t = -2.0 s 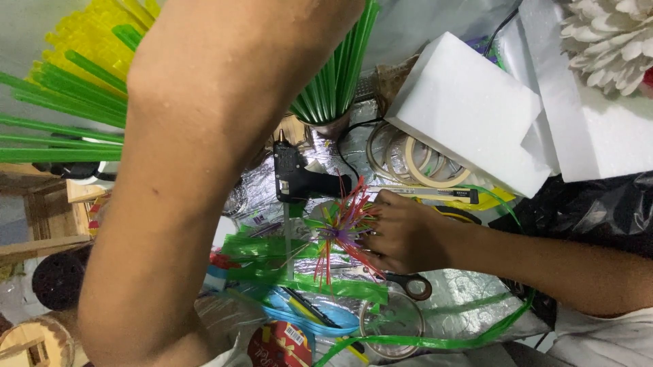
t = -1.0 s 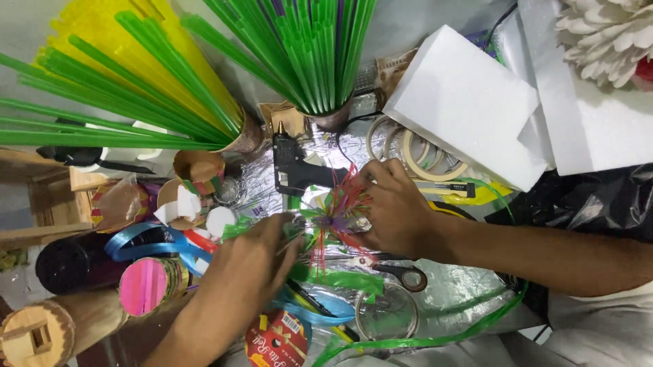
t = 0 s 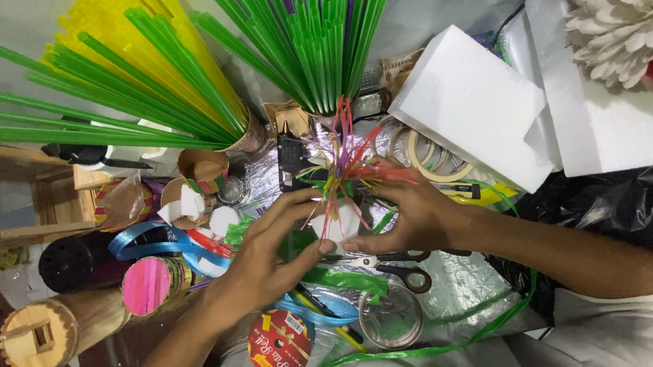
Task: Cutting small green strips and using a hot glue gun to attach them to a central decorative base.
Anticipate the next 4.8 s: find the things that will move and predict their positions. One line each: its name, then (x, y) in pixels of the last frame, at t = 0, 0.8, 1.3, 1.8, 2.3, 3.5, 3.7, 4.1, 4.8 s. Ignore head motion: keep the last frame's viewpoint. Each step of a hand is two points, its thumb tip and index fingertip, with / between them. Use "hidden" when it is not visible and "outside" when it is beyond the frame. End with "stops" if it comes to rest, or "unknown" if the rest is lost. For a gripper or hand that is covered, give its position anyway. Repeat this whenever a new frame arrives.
colorful straw flower decoration on white base: (338, 199) (332, 220) (325, 225) (316, 221) stops
thin yellow strip: hidden hidden hidden hidden hidden hidden hidden (400, 179) (368, 192)
left hand: (328, 244)/(330, 205) (318, 248)/(322, 217) (312, 247)/(311, 232) (289, 243)/(288, 220) (322, 291)/(307, 295) (338, 296)/(338, 276) (336, 296)/(334, 277) (290, 314)/(289, 296) (285, 246)/(281, 236)
right hand: (353, 248)/(347, 201) (351, 230)/(349, 207) (354, 214)/(352, 199) (355, 211)/(351, 201) (413, 210)/(397, 203) (409, 191)/(402, 179) (402, 187)/(393, 176) (405, 151)/(398, 138) (376, 256)/(357, 248)

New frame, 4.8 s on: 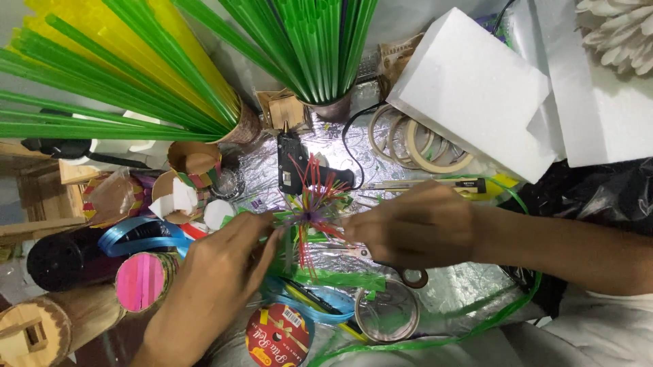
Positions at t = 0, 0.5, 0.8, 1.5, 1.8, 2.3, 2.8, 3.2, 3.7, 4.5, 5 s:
colorful straw flower decoration on white base: (311, 214) (308, 211) (308, 210) (307, 211) (308, 211) (307, 211) (318, 198) stops
thin yellow strip: (364, 183) (342, 193) (329, 198) (333, 203) (336, 206) (340, 210) (418, 191) (370, 210) (346, 233) (350, 238) (365, 228)
left hand: (279, 239)/(275, 229) (297, 233)/(299, 218) (296, 224)/(301, 217) (294, 225)/(304, 214) (297, 224)/(305, 212) (298, 226)/(302, 216) (259, 257)/(264, 233) (319, 243)/(306, 218) (312, 253)/(323, 225) (332, 243)/(325, 227) (339, 242)/(334, 221)
right hand: (372, 250)/(353, 242) (341, 200)/(329, 205) (339, 185)/(329, 184) (337, 202)/(332, 202) (331, 213)/(326, 207) (367, 225)/(362, 217) (467, 198)/(488, 187) (392, 222)/(407, 209) (383, 227)/(363, 219) (381, 231)/(378, 225) (406, 226)/(382, 210)

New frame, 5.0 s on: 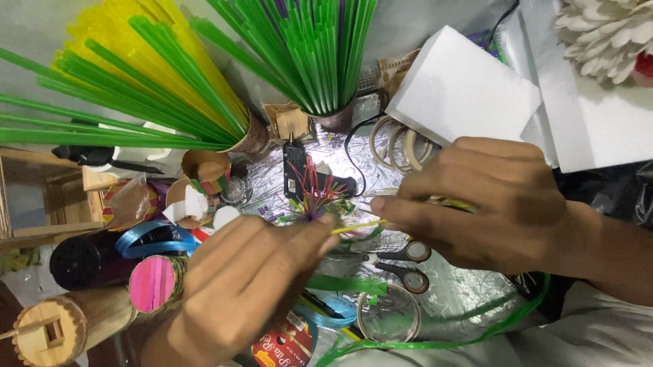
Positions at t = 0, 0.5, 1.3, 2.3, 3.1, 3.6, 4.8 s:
thin yellow strip: (359, 226) (361, 210) (361, 223) (330, 275) (380, 269) stops
left hand: (336, 239)/(331, 219) (323, 222)/(324, 206) (333, 231)/(339, 216) (343, 273)/(353, 267) (372, 282)/(366, 274) (353, 279)/(365, 264) (356, 278)/(370, 259)
right hand: (397, 224)/(376, 210) (407, 213)/(384, 202) (380, 230)/(384, 228) (370, 270)/(383, 268) (401, 279)/(389, 263) (383, 273)/(403, 269) (387, 276)/(404, 268)

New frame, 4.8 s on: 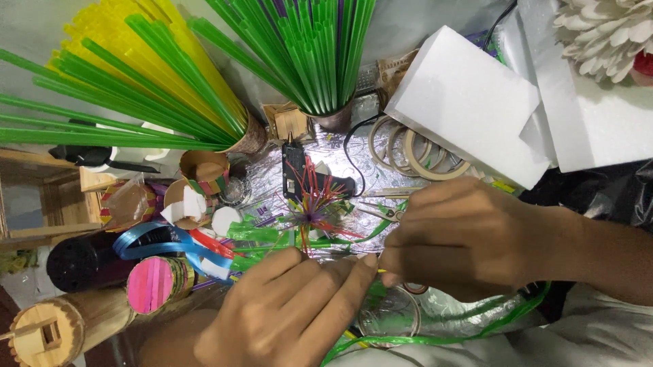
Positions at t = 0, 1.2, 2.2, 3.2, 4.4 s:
thin yellow strip: (381, 271) (372, 263) (376, 269) (297, 292) hidden
left hand: (354, 277)/(368, 257) (362, 272)/(357, 252) (350, 290)/(366, 264) (287, 289)/(286, 280) (362, 269)/(361, 257)
right hand: (385, 275)/(402, 267) (401, 274)/(384, 260) (386, 261)/(392, 275) (417, 140)/(395, 89) (391, 279)/(373, 264)

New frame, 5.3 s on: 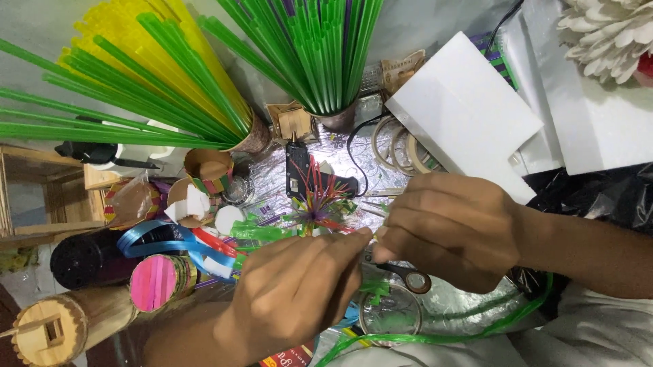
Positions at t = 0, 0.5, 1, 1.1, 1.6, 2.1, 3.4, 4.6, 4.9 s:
colorful straw flower decoration on white base: (317, 213) (317, 213) (317, 213) (317, 213) (317, 213) (317, 213) (234, 212) (246, 180) (246, 180)
thin yellow strip: (372, 241) (375, 239) (392, 264) (395, 268) (386, 247) hidden hidden hidden (398, 282)
left hand: (359, 255)/(363, 234) (362, 252)/(360, 234) (346, 363)/(311, 366) (367, 324)/(369, 306) (385, 258)/(394, 256) (387, 296)/(392, 290) (399, 333)/(404, 324) (387, 305)/(392, 300) (383, 285)/(394, 275)
right hand: (397, 258)/(382, 237) (397, 241)/(389, 234) (416, 246)/(441, 247) (415, 250)/(433, 251) (400, 237)/(417, 247) (401, 247)/(372, 229) (262, 235)/(279, 214) (343, 207)/(344, 163) (317, 212)/(317, 158)

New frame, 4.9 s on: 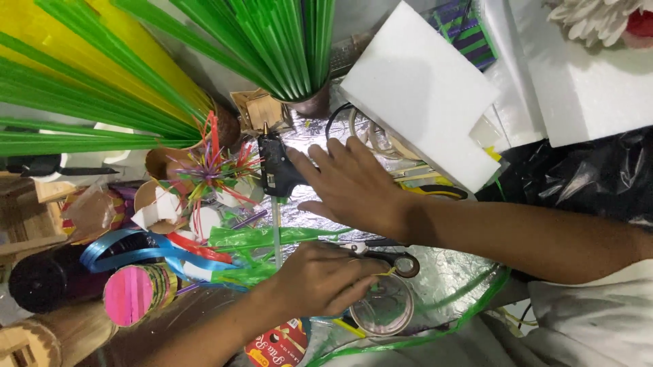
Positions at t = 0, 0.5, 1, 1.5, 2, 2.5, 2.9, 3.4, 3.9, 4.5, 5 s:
thin yellow strip: (388, 273) (357, 235) (330, 202) (342, 192) (339, 193) (336, 192) (339, 186) (320, 179) (306, 178) (311, 173) (313, 173)
black hot glue gun: (278, 167) (306, 173) (401, 160) (385, 189) (368, 170) (362, 175) (375, 155) (380, 162) (349, 173) (352, 169) (354, 169)
left hand: (373, 278)/(383, 266) (356, 312)/(370, 302) (332, 220)/(336, 209) (344, 209)/(349, 195) (340, 207)/(345, 199) (334, 202)/(339, 188) (336, 195)/(344, 181) (311, 185)/(323, 174) (297, 186)/(308, 173) (307, 184)/(312, 177) (310, 183)/(314, 179)
right hand: (300, 204)/(294, 147) (333, 196)/(327, 155) (409, 145)/(386, 148) (363, 205)/(366, 191) (349, 198)/(354, 182) (341, 197)/(350, 179) (341, 183)/(359, 173) (347, 188)/(357, 178) (351, 198)/(353, 186) (353, 195)/(360, 191) (358, 199)/(367, 191)

